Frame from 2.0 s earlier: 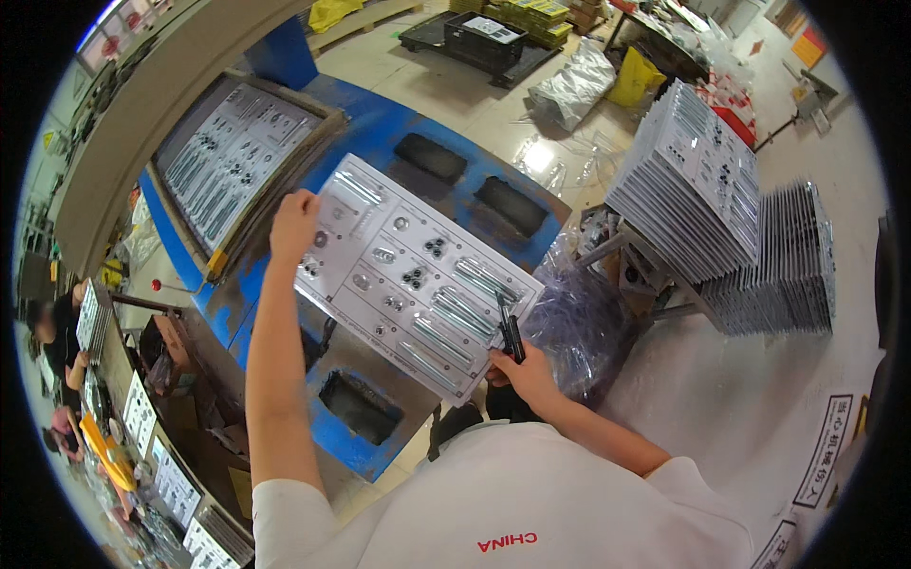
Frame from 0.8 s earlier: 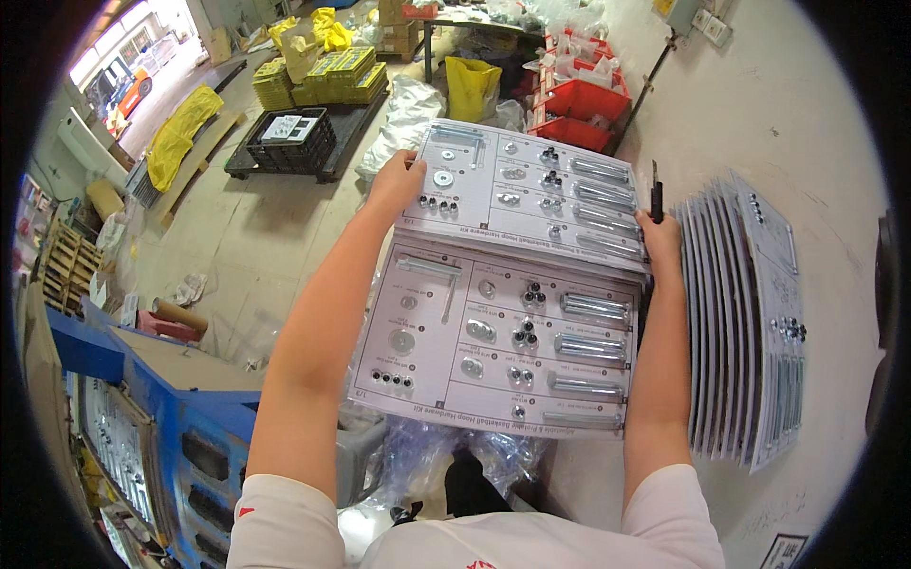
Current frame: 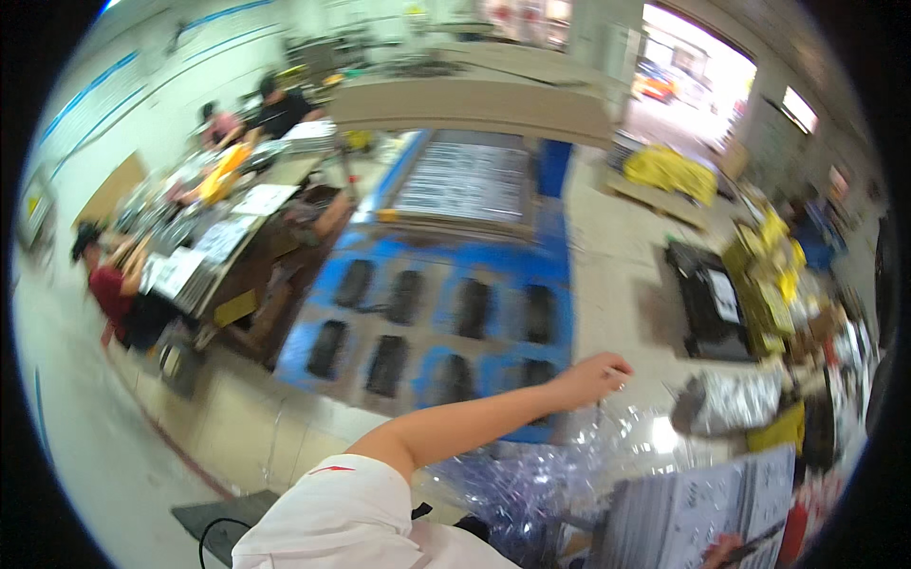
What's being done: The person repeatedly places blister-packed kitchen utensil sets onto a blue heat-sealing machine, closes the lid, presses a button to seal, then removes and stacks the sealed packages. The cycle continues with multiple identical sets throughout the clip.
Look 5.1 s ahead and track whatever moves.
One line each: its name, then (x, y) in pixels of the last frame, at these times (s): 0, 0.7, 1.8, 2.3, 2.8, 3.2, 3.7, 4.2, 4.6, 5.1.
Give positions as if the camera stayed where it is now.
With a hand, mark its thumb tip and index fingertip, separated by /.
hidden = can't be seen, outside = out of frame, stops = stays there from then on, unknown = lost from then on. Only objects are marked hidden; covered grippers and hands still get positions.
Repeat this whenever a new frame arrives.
black utility knife: (752, 545) (140, 357) hidden hidden hidden (396, 334) (464, 423) (558, 286) (563, 284) (444, 203)
pair of film-sealed hardware kit cards: (464, 179) (464, 179) (464, 179) (423, 215) (434, 237) (445, 260) (445, 330) (440, 340) (445, 366) (426, 309)
metal film clamp frame: (458, 228) (458, 228) (458, 228) (458, 228) (458, 228) (458, 228) (458, 228) (458, 228) (458, 228) (467, 255)
lever with red knob: (324, 187) (324, 187) (352, 163) (367, 177) (367, 177) (367, 177) (367, 177) (367, 177) (367, 177) (368, 203)
left hand: (622, 375)/(624, 369) (239, 331)/(243, 326) (379, 169)/(389, 180) (439, 171)/(446, 176) (418, 196)/(426, 205) (385, 250)/(390, 265) (385, 244)/(378, 263) (389, 252)/(387, 261) (372, 213)/(375, 232) (384, 199)/(378, 208)
right hand: (733, 537)/(740, 529) (172, 392)/(176, 393) (463, 251)/(467, 256) (457, 249)/(460, 257) (427, 260)/(428, 271) (411, 370)/(413, 386) (464, 447)/(480, 465) (565, 318)/(568, 335) (574, 308)/(581, 325) (463, 239)/(479, 240)

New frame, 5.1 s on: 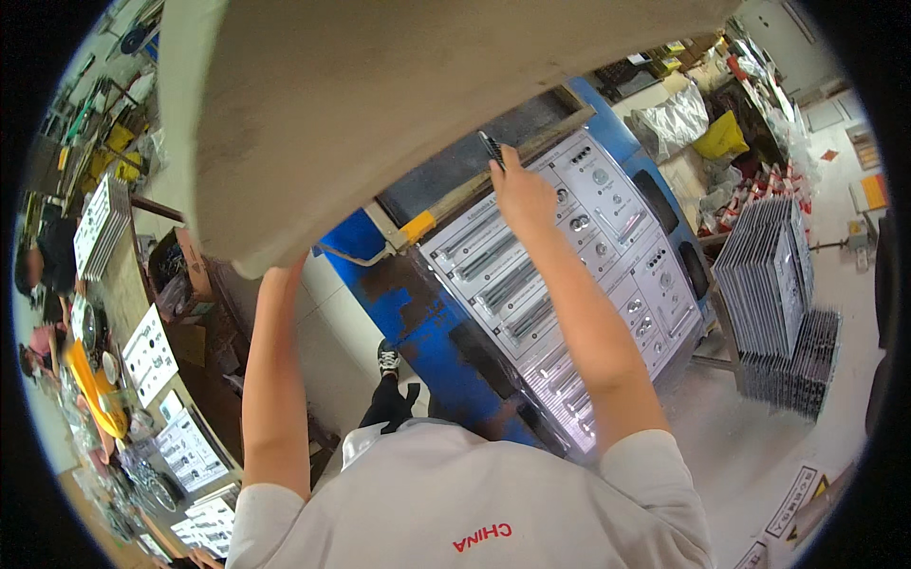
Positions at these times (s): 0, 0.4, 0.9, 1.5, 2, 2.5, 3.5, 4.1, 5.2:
black utility knife: (494, 149) (457, 241) (478, 266) (504, 297) (86, 309) stops
white hardware kit card: hidden hidden hidden (93, 222) (93, 222) (93, 222) (94, 224) (95, 227) (111, 228)
metal film clamp frame: (491, 178) (477, 179) (456, 180) (424, 183) (424, 183) hidden hidden hidden hidden
lever with red knob: (313, 248) (144, 266) (69, 281) (36, 289) stops
left hand: (297, 210)/(297, 227) (299, 214)/(301, 223) (295, 200)/(299, 214) (293, 187)/(296, 184) (286, 199)/(289, 199) (139, 228)/(145, 228) (77, 255)/(82, 256) (85, 259)/(90, 258) (91, 254)/(94, 257)
right hand: (494, 167)/(505, 151) (476, 244)/(469, 226) (636, 133)/(641, 131) (497, 313)/(508, 283) (305, 299)/(304, 290) (191, 176)/(196, 178) (122, 185)/(124, 189) (122, 181)/(125, 184) (128, 164)/(133, 162)

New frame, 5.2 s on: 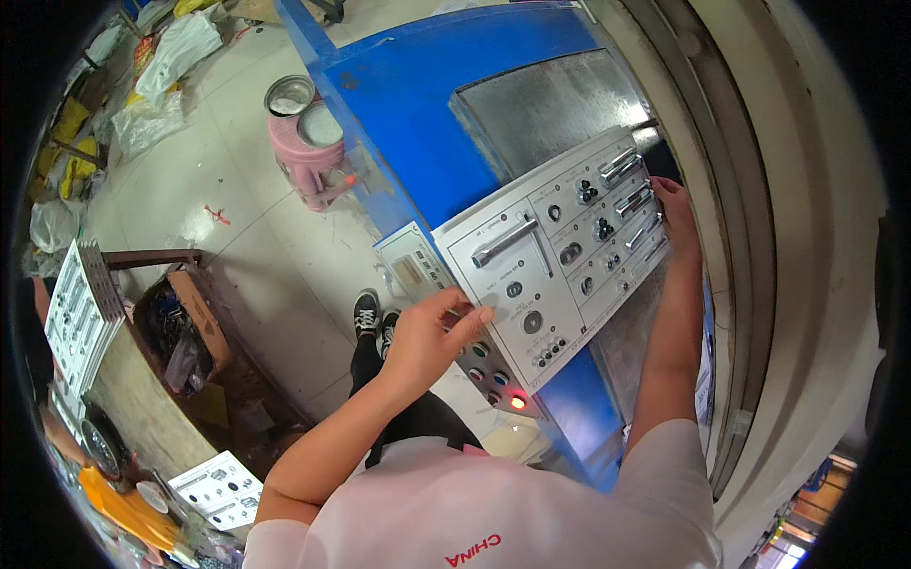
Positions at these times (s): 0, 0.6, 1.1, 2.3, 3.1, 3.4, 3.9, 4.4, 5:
pair of film-sealed hardware kit cards: (634, 444) (634, 444) (634, 444) (634, 444) (634, 444) (634, 444) (634, 444) (634, 444) (663, 415)
white hardware kit card: (555, 256) (560, 265) (569, 267) (568, 253) (545, 277) (538, 296) (529, 303) (636, 295) (636, 295)
white hardware kit card: (534, 228) (469, 85) (469, 85) (469, 122) (438, 145) (423, 151) stops
left hand: (482, 311)/(471, 316) (484, 311)/(493, 295) (489, 310)/(493, 300) (354, 125)/(352, 99) (365, 130)/(366, 99) (426, 269)/(454, 247) (334, 324)/(341, 308) (341, 305)/(339, 298) (556, 385)/(550, 376)
right hand: (652, 180)/(646, 177) (679, 185)/(676, 180) (668, 181)/(664, 178) (547, 380)/(566, 366) (548, 371)/(574, 365) (546, 372)/(571, 365) (551, 390)/(570, 383) (516, 518)/(530, 508) (614, 546)/(617, 537)

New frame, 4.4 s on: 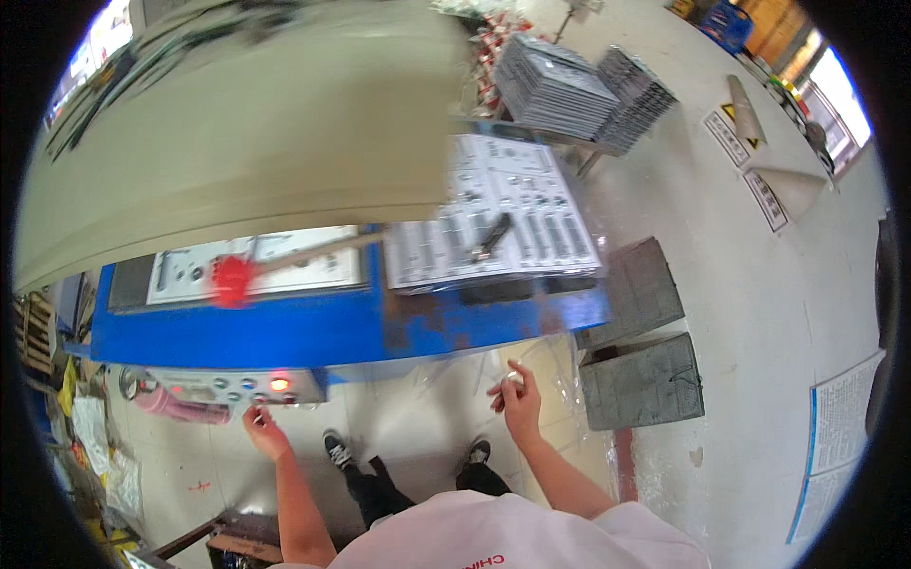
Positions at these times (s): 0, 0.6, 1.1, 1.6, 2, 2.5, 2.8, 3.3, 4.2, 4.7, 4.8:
black utility knife: (492, 236) (492, 236) (492, 236) (492, 236) (543, 242) (580, 305) (556, 183) (558, 190) (435, 221) (430, 130) (431, 133)
pair of film-sealed hardware kit cards: (491, 213) (498, 205) (497, 209) (536, 221) (549, 222) (557, 237) (582, 222) (509, 237) (492, 242) stops
left hand: (265, 405)/(261, 403) (388, 285)/(387, 287) (398, 312)/(404, 315) (595, 327)/(594, 325) (592, 334)/(589, 328) (597, 326)/(590, 317) (644, 288)/(634, 279) (585, 342)/(585, 343) (428, 340)/(437, 346) (420, 362)/(423, 375) (407, 283)/(397, 300)
right hand: (508, 379)/(509, 362) (636, 302)/(630, 295) (576, 210)/(563, 205) (517, 159)/(499, 152) (560, 231)/(556, 239) (598, 278)/(589, 277) (567, 172)/(560, 171) (572, 185)/(560, 190) (465, 216)/(449, 211) (446, 129)/(435, 122) (447, 128)/(432, 121)

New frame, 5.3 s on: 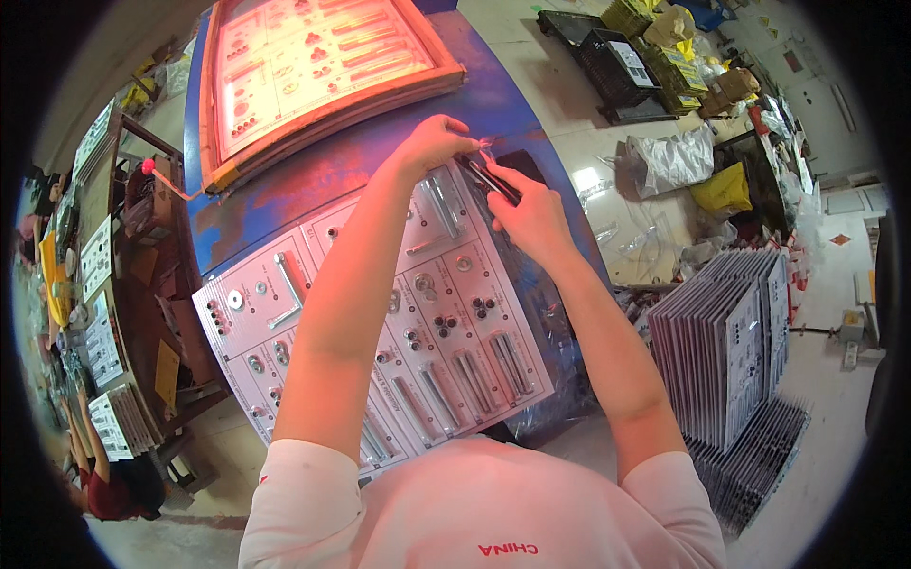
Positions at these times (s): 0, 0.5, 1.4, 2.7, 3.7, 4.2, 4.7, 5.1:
black utility knife: (494, 181) (483, 192) (496, 359) (463, 462) (512, 383) (489, 377) (768, 468) (818, 428)
pair of film-sealed hardware kit cards: (382, 313) (382, 313) (382, 313) (376, 318) (419, 277) (398, 277) (704, 381) (756, 470)
left hand: (477, 144)/(463, 134) (466, 133)/(453, 121) (481, 357)/(481, 343) (354, 467)/(373, 463) (333, 162)/(335, 158) (322, 163)/(325, 162) (715, 362)/(716, 344) (740, 517)/(725, 526)
right hand: (495, 196)/(492, 171) (493, 212)/(487, 187) (499, 387)/(480, 353) (470, 494)/(457, 460) (480, 401)/(486, 392) (477, 404)/(473, 404) (759, 478)/(752, 473) (808, 436)/(806, 441)

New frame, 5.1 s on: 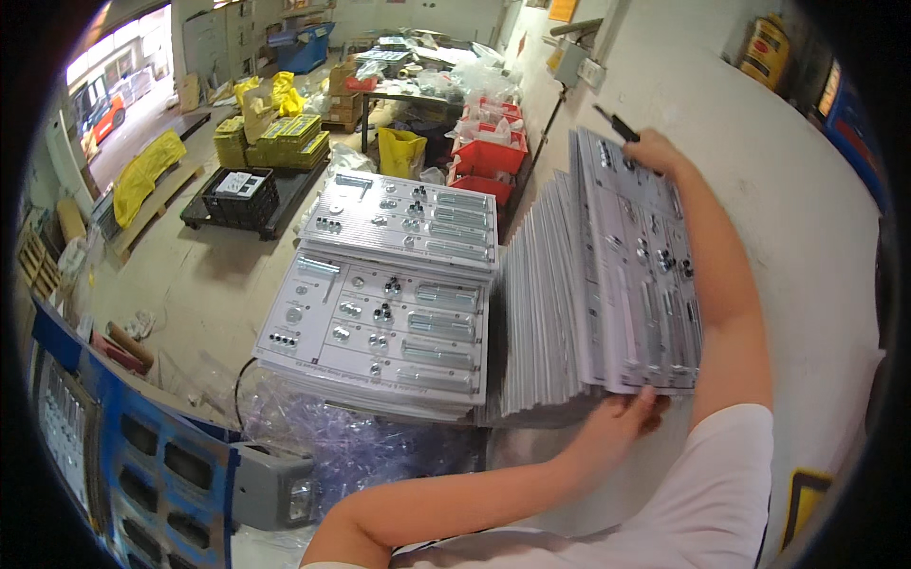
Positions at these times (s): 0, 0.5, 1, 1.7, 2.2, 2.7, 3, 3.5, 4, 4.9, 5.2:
black utility knife: (621, 128) (603, 157) (309, 544) outside (140, 543) hidden hidden hidden (155, 553) (126, 393) (129, 383)
white hardware kit card: (74, 441) (74, 441) (74, 441) (74, 441) (74, 441) hidden hidden hidden (121, 495) (142, 488) (145, 489)
white hardware kit card: (53, 424) (53, 424) (53, 424) (53, 424) (53, 424) hidden hidden hidden (69, 448) (206, 560) (196, 558)
left hand: (642, 386)/(655, 401) (664, 376)/(655, 411) outside unknown
right hand: (624, 151)/(637, 154) (608, 162)/(615, 165) (311, 556)/(318, 548) outside (140, 550)/(145, 548) (71, 460)/(74, 453) (82, 466)/(84, 456) (102, 504)/(105, 493) (149, 555)/(157, 556) (124, 403)/(137, 395) (131, 401)/(142, 401)

